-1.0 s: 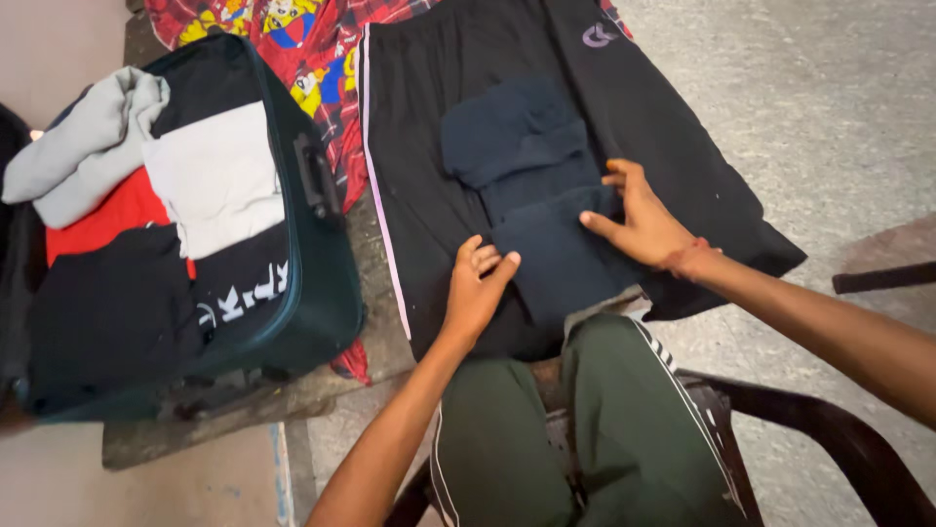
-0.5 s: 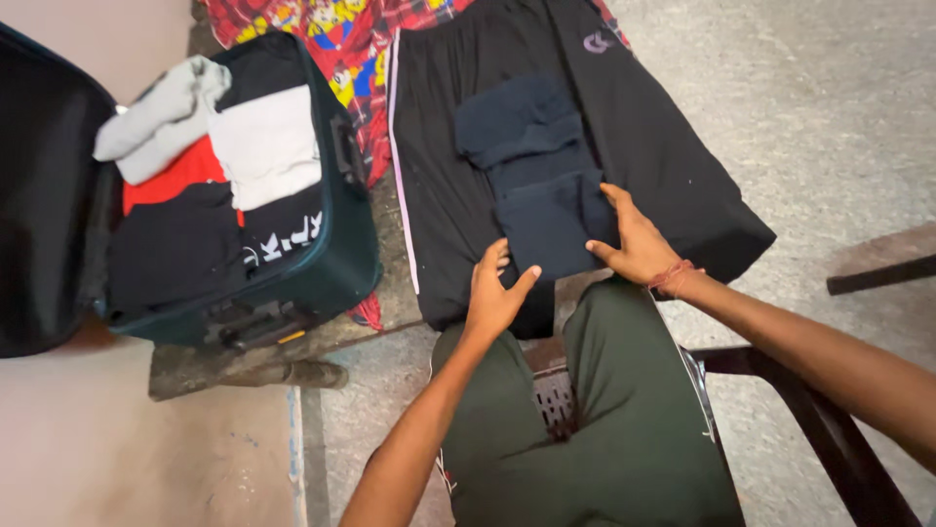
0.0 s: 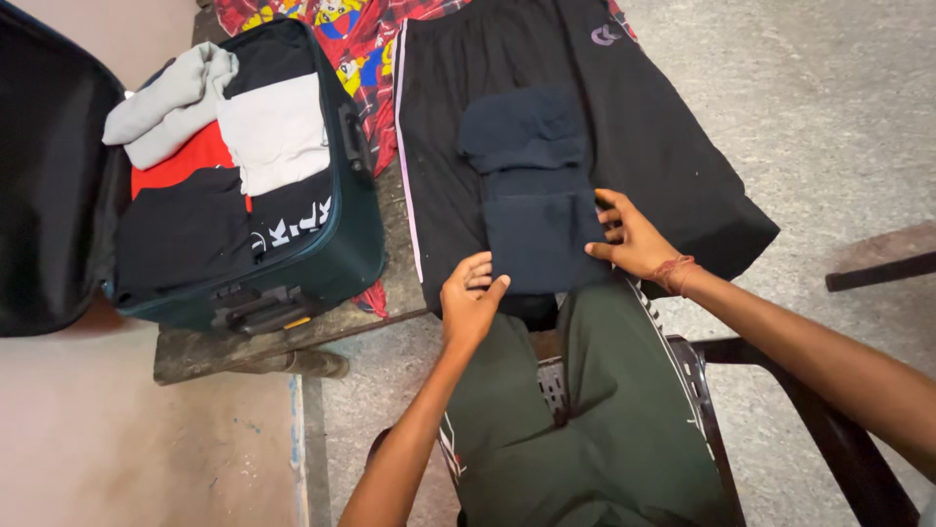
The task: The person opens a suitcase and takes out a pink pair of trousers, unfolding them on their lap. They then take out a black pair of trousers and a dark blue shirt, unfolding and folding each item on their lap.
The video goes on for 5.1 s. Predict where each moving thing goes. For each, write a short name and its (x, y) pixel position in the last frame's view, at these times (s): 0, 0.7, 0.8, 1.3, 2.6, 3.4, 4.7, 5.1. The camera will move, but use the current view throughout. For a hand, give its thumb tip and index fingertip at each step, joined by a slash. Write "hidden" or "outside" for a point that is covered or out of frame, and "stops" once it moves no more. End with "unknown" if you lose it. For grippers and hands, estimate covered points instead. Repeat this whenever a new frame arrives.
dark blue shirt: (534, 190) (553, 312) (555, 317) (550, 331) (550, 300) (563, 307) (526, 284) (529, 297)
left hand: (505, 277)/(489, 253) (523, 419)/(508, 401) (527, 433)/(511, 414) (515, 428)/(505, 396) (545, 431)/(512, 353) (543, 417)/(510, 373) (511, 396)/(475, 347) (523, 410)/(494, 385)
right hand: (590, 252)/(601, 193) (629, 376)/(619, 336) (622, 388)/(618, 351) (647, 471)/(628, 450) (530, 102)/(535, 66) (544, 182)/(588, 137) (512, 159)/(542, 119) (560, 292)/(572, 241)

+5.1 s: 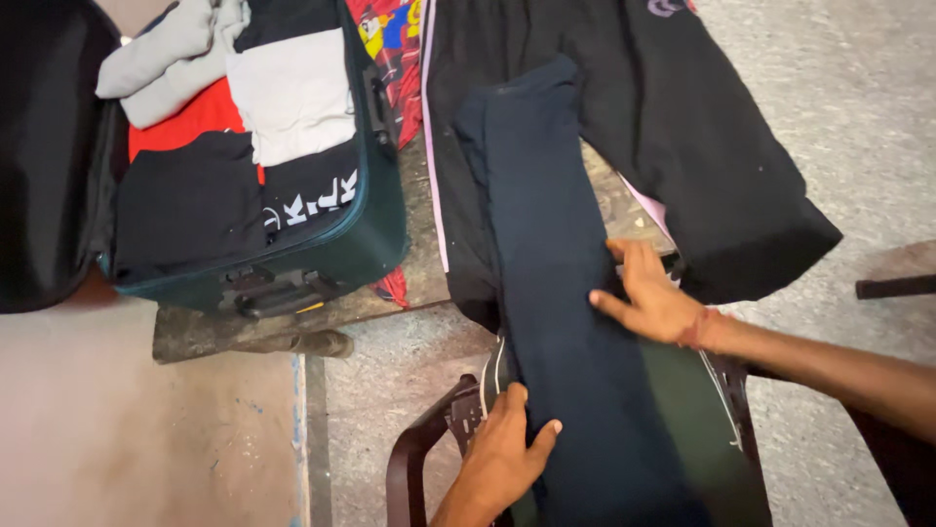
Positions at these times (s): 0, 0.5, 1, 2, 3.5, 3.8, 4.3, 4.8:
dark blue shirt: (563, 300) (558, 309) (554, 307) (552, 304) (595, 295) (606, 301) (605, 298) (615, 301)
left hand: (555, 424)/(522, 394) (561, 465)/(520, 424) (530, 484)/(501, 444) (717, 506)/(698, 472) (607, 484)/(628, 453) (603, 483)/(601, 453) (597, 465)/(595, 444) (582, 461)/(563, 439)
right hand: (596, 297)/(611, 241) (628, 412)/(618, 354) (640, 437)/(630, 404) (474, 192)/(503, 147) (611, 178)/(623, 122) (647, 149)/(641, 130) (802, 137)/(827, 130) (644, 114)/(646, 102)

